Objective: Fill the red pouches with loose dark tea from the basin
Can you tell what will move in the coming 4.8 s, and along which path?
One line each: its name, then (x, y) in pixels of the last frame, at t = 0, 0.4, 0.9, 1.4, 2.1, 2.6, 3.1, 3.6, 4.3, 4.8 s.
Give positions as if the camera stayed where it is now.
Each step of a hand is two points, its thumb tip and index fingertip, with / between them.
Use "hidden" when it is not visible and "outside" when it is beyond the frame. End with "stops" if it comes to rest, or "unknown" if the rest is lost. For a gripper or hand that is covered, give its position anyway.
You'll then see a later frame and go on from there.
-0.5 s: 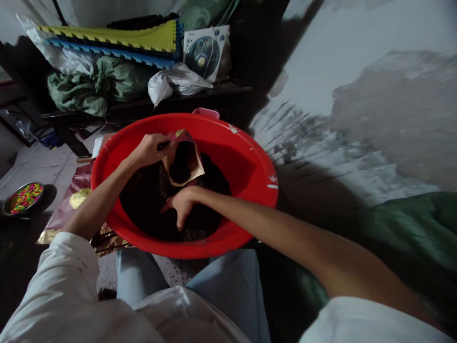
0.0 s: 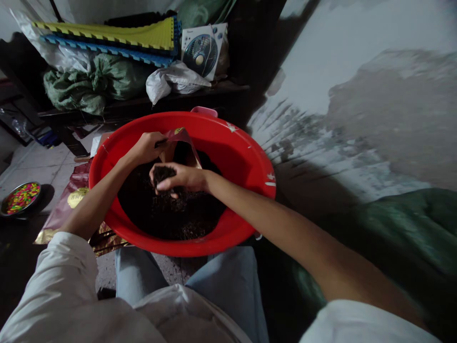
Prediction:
left hand: (167, 144)/(165, 148) (162, 146)/(167, 147) (165, 141)/(167, 147) (165, 141)/(166, 147) (164, 142)/(168, 146) (163, 144)/(169, 146) (167, 143)/(172, 147) (167, 142)/(174, 145) (167, 143)/(172, 147) (165, 141)/(172, 143)
right hand: (155, 189)/(150, 182) (177, 156)/(171, 144) (157, 233)/(148, 216) (173, 217)/(178, 206) (179, 230)/(156, 217) (167, 187)/(159, 181) (160, 180)/(157, 181) (183, 223)/(181, 205) (173, 232)/(154, 219) (178, 165)/(165, 150)

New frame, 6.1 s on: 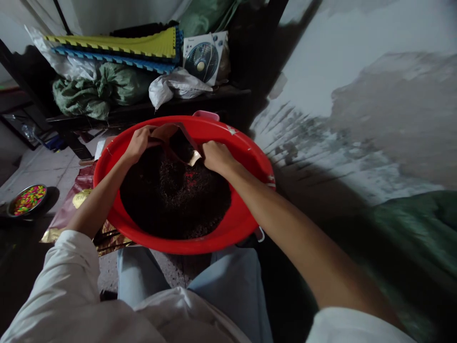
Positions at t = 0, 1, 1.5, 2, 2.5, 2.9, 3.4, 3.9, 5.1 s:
red tea pouch with gold label: (179, 144) (186, 154) (186, 155) (190, 148) (192, 149) (192, 151) (192, 155) (189, 163) (188, 163)
left hand: (153, 129)/(160, 133) (150, 114)/(143, 123) (156, 123)/(147, 127) (160, 121)/(155, 123) (167, 127)/(161, 132) (171, 131)/(160, 133) (166, 134)/(165, 133) (179, 140)/(177, 142) (176, 141)/(176, 141)

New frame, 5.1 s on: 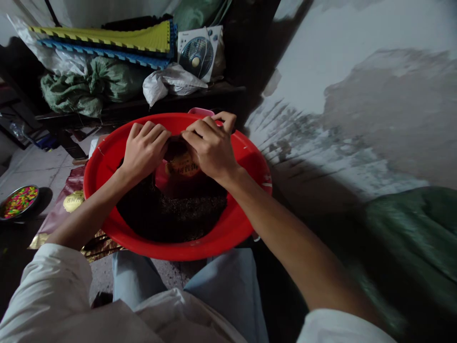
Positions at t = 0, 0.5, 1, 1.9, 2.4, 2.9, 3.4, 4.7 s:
red tea pouch with gold label: (182, 164) (181, 165) (178, 164) (179, 161) (180, 161) (179, 158) (180, 155) (181, 155)
left hand: (169, 141)/(169, 141) (171, 142)/(170, 141) (164, 138)/(166, 136) (157, 133)/(157, 127) (156, 131)/(153, 126) (149, 129)/(147, 125) (139, 131)/(139, 126) (140, 130)/(143, 129)
right hand: (184, 136)/(179, 141) (183, 137)/(177, 143) (189, 135)/(178, 134) (200, 131)/(191, 127) (201, 129)/(194, 127) (208, 125)/(203, 126) (217, 120)/(211, 121) (219, 125)/(214, 122)

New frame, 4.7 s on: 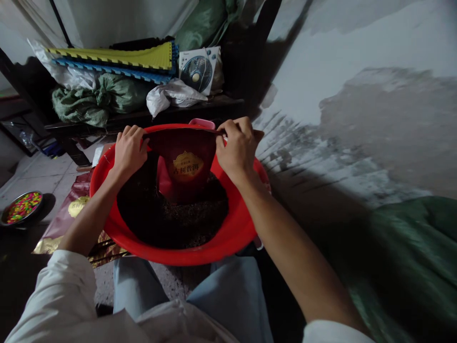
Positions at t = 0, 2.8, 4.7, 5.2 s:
red tea pouch with gold label: (185, 163) (90, 341) hidden hidden
red tea pouch with gold label: (71, 212) (71, 212) (177, 150) (177, 142)
right hand: (220, 135)/(215, 133) (167, 219)/(168, 197) unknown

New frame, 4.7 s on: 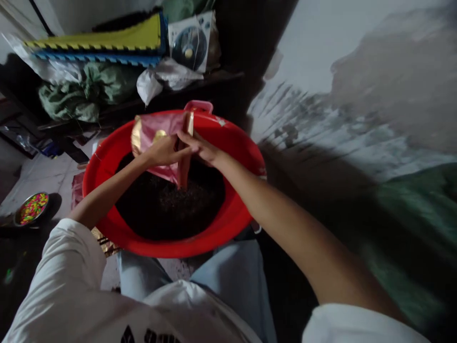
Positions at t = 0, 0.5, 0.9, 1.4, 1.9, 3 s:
red tea pouch with gold label: (163, 145) (160, 135) (161, 123) (158, 123) (183, 152) (183, 102)
left hand: (191, 149)/(178, 150) (175, 140)/(166, 147) (169, 133)/(166, 142) (177, 132)/(181, 131) (196, 164)/(201, 162) (155, 134)/(167, 107)

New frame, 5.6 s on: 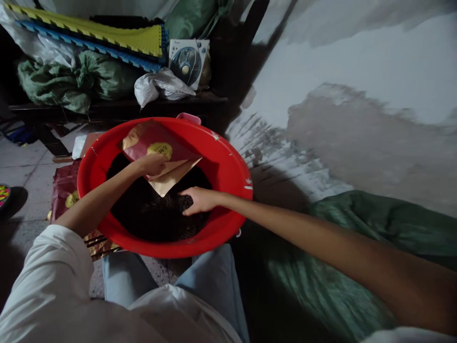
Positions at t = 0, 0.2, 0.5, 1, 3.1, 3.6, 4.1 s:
red tea pouch with gold label: (160, 155) (159, 166) (153, 171) (165, 162) (180, 149) (181, 145) (144, 118)
left hand: (163, 164)/(164, 166) (165, 174)/(170, 172) (180, 165)/(181, 171) (176, 145)/(175, 149) (175, 146)/(172, 134) (167, 146)/(169, 144) (132, 84)/(144, 91)
right hand: (183, 215)/(177, 206) (186, 197)/(186, 189) (185, 161)/(188, 162) (209, 133)/(203, 132) (194, 165)/(200, 163) (198, 161)/(201, 162) (205, 138)/(207, 136)

